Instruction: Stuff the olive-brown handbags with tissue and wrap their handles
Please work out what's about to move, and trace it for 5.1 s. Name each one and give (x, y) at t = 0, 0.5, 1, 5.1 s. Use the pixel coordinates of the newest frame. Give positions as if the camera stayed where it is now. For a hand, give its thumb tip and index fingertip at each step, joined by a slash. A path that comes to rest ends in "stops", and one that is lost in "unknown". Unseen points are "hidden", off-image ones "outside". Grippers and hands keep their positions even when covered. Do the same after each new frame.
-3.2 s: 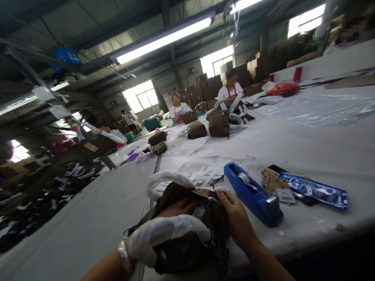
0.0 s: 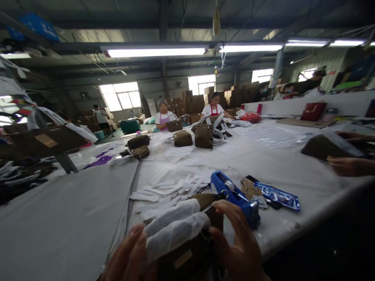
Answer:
olive-brown handbag with white-wrapped handles: (183, 246) (206, 214) (182, 246) hidden
right hand: (214, 226)/(217, 209) (201, 226)/(192, 223) (200, 236)/(199, 218) unknown

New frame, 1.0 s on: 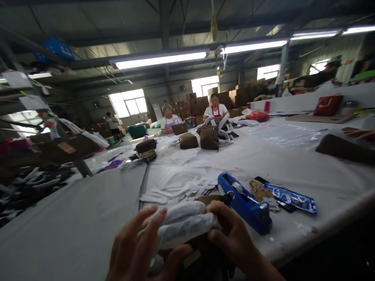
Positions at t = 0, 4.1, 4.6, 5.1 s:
olive-brown handbag with white-wrapped handles: (190, 242) hidden (226, 199) (207, 249)

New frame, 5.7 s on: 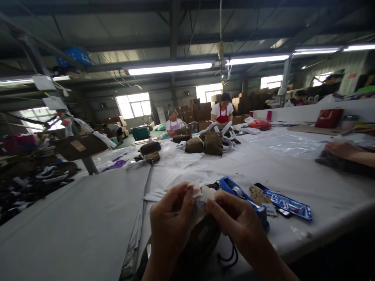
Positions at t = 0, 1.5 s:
white serrated plastic tie strap: (199, 198) (194, 193)
left hand: (195, 189)/(193, 184) (184, 179)/(180, 167)
right hand: (207, 202)/(208, 212) (206, 212)/(201, 212)

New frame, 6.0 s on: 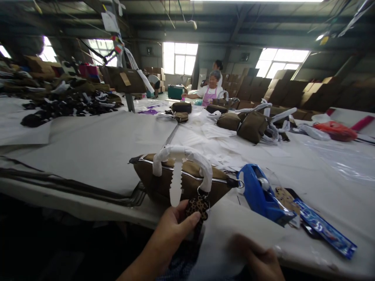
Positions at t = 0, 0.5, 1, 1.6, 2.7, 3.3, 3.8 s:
white tissue sheet: (231, 238) (203, 259) (205, 255) (208, 249) (201, 231) (190, 220) (190, 210)
left hand: (203, 211)/(205, 205) (206, 215)/(206, 218) (206, 218)/(206, 223) (196, 227)/(196, 236) (196, 214)/(195, 213) (191, 214)/(193, 203) (180, 213)/(184, 191)
right hand: (236, 238)/(230, 233) (216, 233)/(209, 237) unknown

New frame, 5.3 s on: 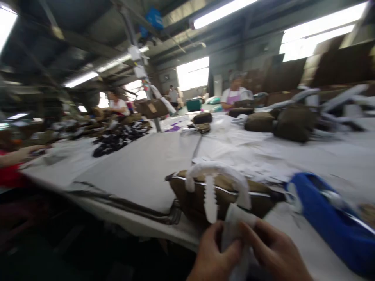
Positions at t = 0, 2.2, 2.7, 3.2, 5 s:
left hand: (245, 245)/(237, 232) (240, 230)/(232, 226) (239, 232)/(234, 226) (239, 234)/(236, 227) unknown
right hand: (240, 232)/(241, 237) outside (310, 247)/(305, 272) (229, 240)/(238, 257) unknown

